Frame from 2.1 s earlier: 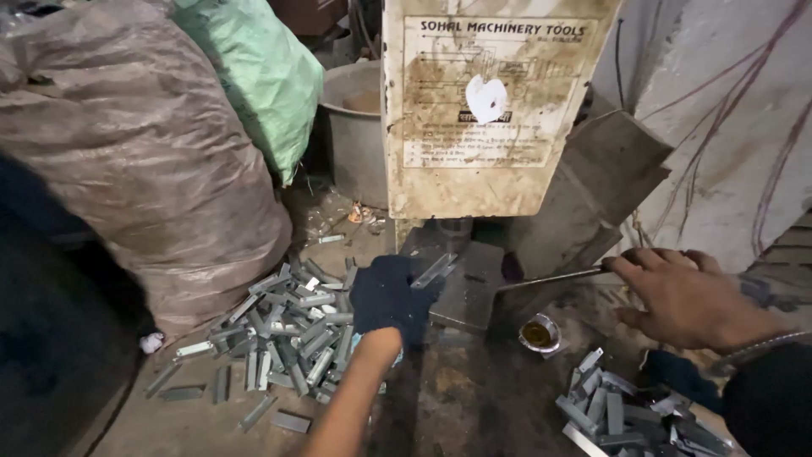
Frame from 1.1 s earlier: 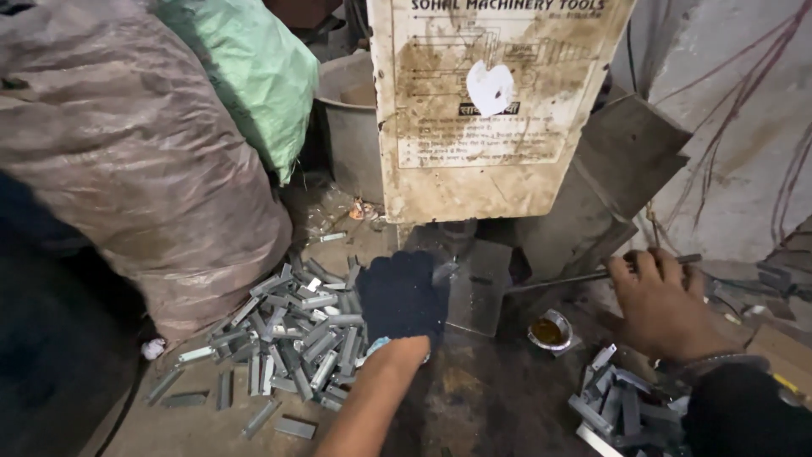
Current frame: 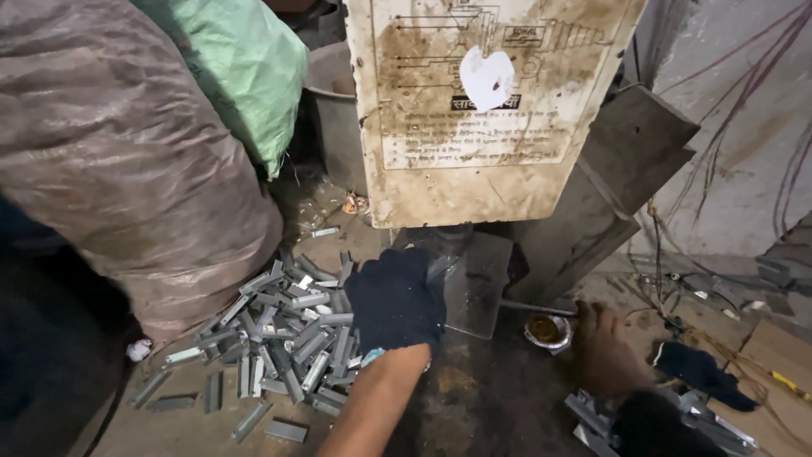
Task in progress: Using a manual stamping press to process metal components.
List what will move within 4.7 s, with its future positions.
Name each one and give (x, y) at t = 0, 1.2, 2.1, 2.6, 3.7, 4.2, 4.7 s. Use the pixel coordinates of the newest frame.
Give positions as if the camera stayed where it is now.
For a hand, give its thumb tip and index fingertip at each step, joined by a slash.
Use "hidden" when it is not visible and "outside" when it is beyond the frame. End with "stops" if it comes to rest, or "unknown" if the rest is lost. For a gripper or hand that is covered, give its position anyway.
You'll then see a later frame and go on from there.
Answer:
long metal press lever: (565, 314) (608, 272) (601, 282) (585, 305) (608, 269) stops
small grey metal channel piece: (439, 269) (445, 275) (432, 273) (432, 277) (424, 268) (420, 268) (311, 294)
left hand: (436, 278)/(426, 262) (433, 297)/(427, 281) (429, 290)/(419, 263) (430, 289)/(420, 256) (414, 283)/(405, 244) (410, 286)/(397, 248) (355, 309)/(326, 300)
right hand: (557, 359)/(580, 301) (583, 312)/(601, 267) (592, 330)/(610, 264) (585, 358)/(603, 292) (601, 350)/(614, 311) unknown

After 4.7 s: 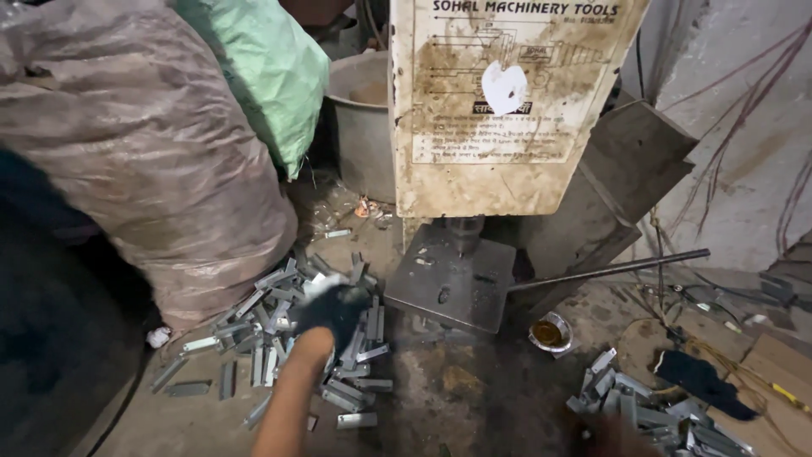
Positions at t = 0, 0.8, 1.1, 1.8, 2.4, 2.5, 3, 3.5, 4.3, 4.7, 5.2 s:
long metal press lever: (609, 269) (609, 269) (609, 269) (609, 269) (605, 275) (605, 280) (586, 310) (570, 328) (608, 280) stops
small grey metal channel piece: hidden hidden (551, 374) (439, 275) (441, 274) (438, 269) (440, 264) (442, 260) (440, 262) (437, 260) (439, 267)
left hand: (366, 301)/(339, 293) (476, 392)/(476, 378) (501, 379)/(515, 364) (438, 289)/(428, 269) (443, 288)/(431, 263) (441, 284)/(429, 261) (431, 261)/(422, 241) (437, 258)/(420, 239) (435, 270)/(424, 242) (422, 273)/(432, 246) (437, 288)/(430, 253)

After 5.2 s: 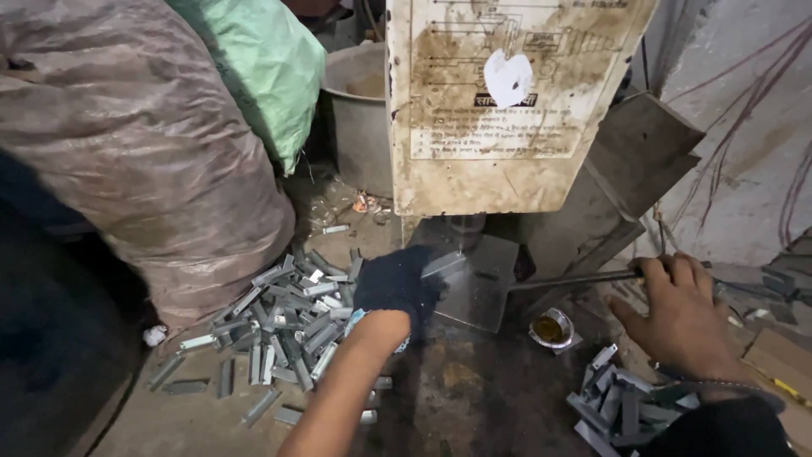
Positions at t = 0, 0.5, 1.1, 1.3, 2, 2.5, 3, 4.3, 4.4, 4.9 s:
long metal press lever: (609, 277) (591, 302) (572, 316) (565, 326) (611, 268) (612, 268) (613, 266) (560, 313) (559, 318) (600, 280)
left hand: (439, 287)/(431, 251) (438, 285)/(426, 251) (441, 279)/(430, 248) (442, 280)/(430, 248) (456, 288)/(434, 243) (432, 283)/(402, 241) (439, 273)/(403, 215) (452, 269)/(431, 247) (452, 270)/(434, 249) (447, 274)/(435, 254)
right hand: (612, 306)/(640, 269) (584, 352)/(610, 296) (559, 366)/(587, 307) (555, 365)/(582, 312) (608, 306)/(629, 253) (605, 313)/(627, 256) (605, 311)/(628, 255) (544, 370)/(580, 303) (540, 365)/(576, 309) (606, 306)/(626, 273)

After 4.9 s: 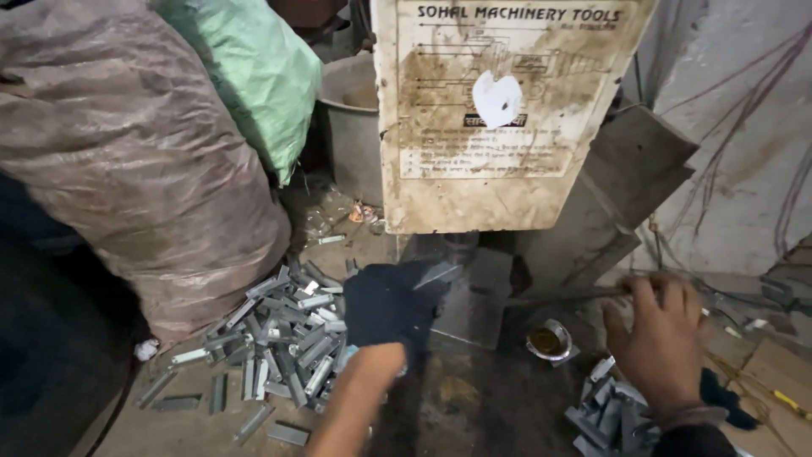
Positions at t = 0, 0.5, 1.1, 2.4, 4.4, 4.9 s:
long metal press lever: (596, 293) (610, 284) (604, 289) (583, 314) (605, 279) (605, 279)
left hand: (440, 289)/(428, 269) (436, 288)/(418, 267) (434, 277)/(419, 264) (423, 274)/(418, 258) (412, 281)/(406, 265) (371, 359)/(388, 353)
right hand: (602, 320)/(622, 286) (589, 321)/(620, 271) (592, 331)/(617, 278) (566, 359)/(601, 302) unknown

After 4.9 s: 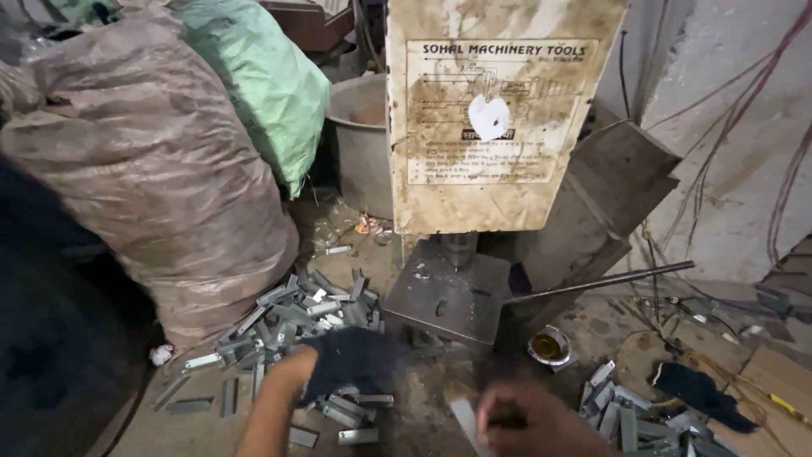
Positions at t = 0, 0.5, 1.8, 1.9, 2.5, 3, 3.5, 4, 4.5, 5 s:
long metal press lever: (599, 282) (599, 282) (599, 282) (593, 287) (598, 288) (579, 330) (574, 331) (570, 334) stops
small grey metal channel piece: (469, 424) (501, 401) (451, 291) (452, 296) (455, 295) (455, 290) (441, 283) (441, 274) stops
left hand: (378, 362)/(393, 357) (460, 409)/(482, 393) (453, 309)/(439, 302) (455, 312)/(438, 303) (462, 312)/(441, 306) (448, 305)/(438, 294) (434, 297)/(427, 273) (424, 276)/(424, 256) (430, 271)/(436, 251) (428, 274)/(435, 253)
right hand: (485, 441)/(485, 430) (516, 406)/(534, 392) (610, 280)/(619, 247) (619, 296)/(630, 245) (607, 315)/(638, 260) (581, 375)/(598, 320) (577, 374)/(597, 324) (572, 380)/(593, 328) (570, 383)/(587, 328) (569, 386)/(587, 329)

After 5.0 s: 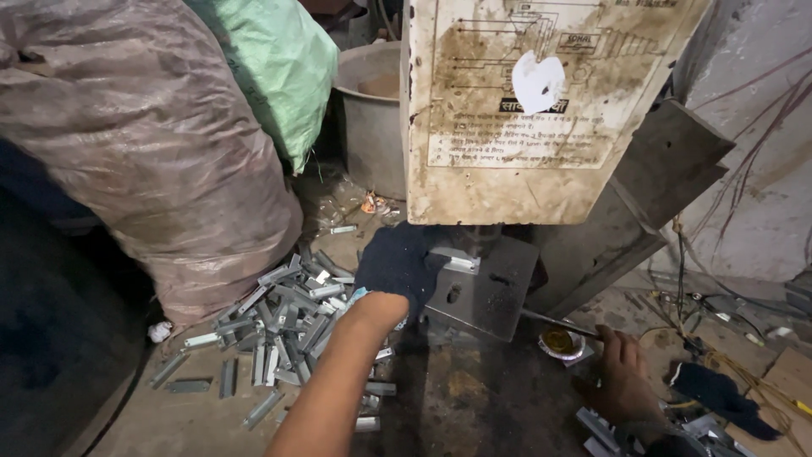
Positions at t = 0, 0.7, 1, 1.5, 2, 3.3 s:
long metal press lever: (581, 331) (601, 321) (604, 317) (609, 313) (633, 278) (633, 278)
small grey metal channel piece: (454, 260) (454, 258) (453, 262) (451, 265) (453, 267) (466, 320)
left hand: (438, 260)/(447, 237) (433, 258)/(444, 234) (431, 261)/(439, 242) (430, 263)/(441, 245) (438, 269)/(437, 248) (460, 325)/(455, 299)
right hand: (579, 379)/(602, 322) (600, 367)/(627, 316) (598, 357)/(632, 312) (610, 349)/(638, 301) (627, 310)/(651, 288) (503, 327)/(506, 329)

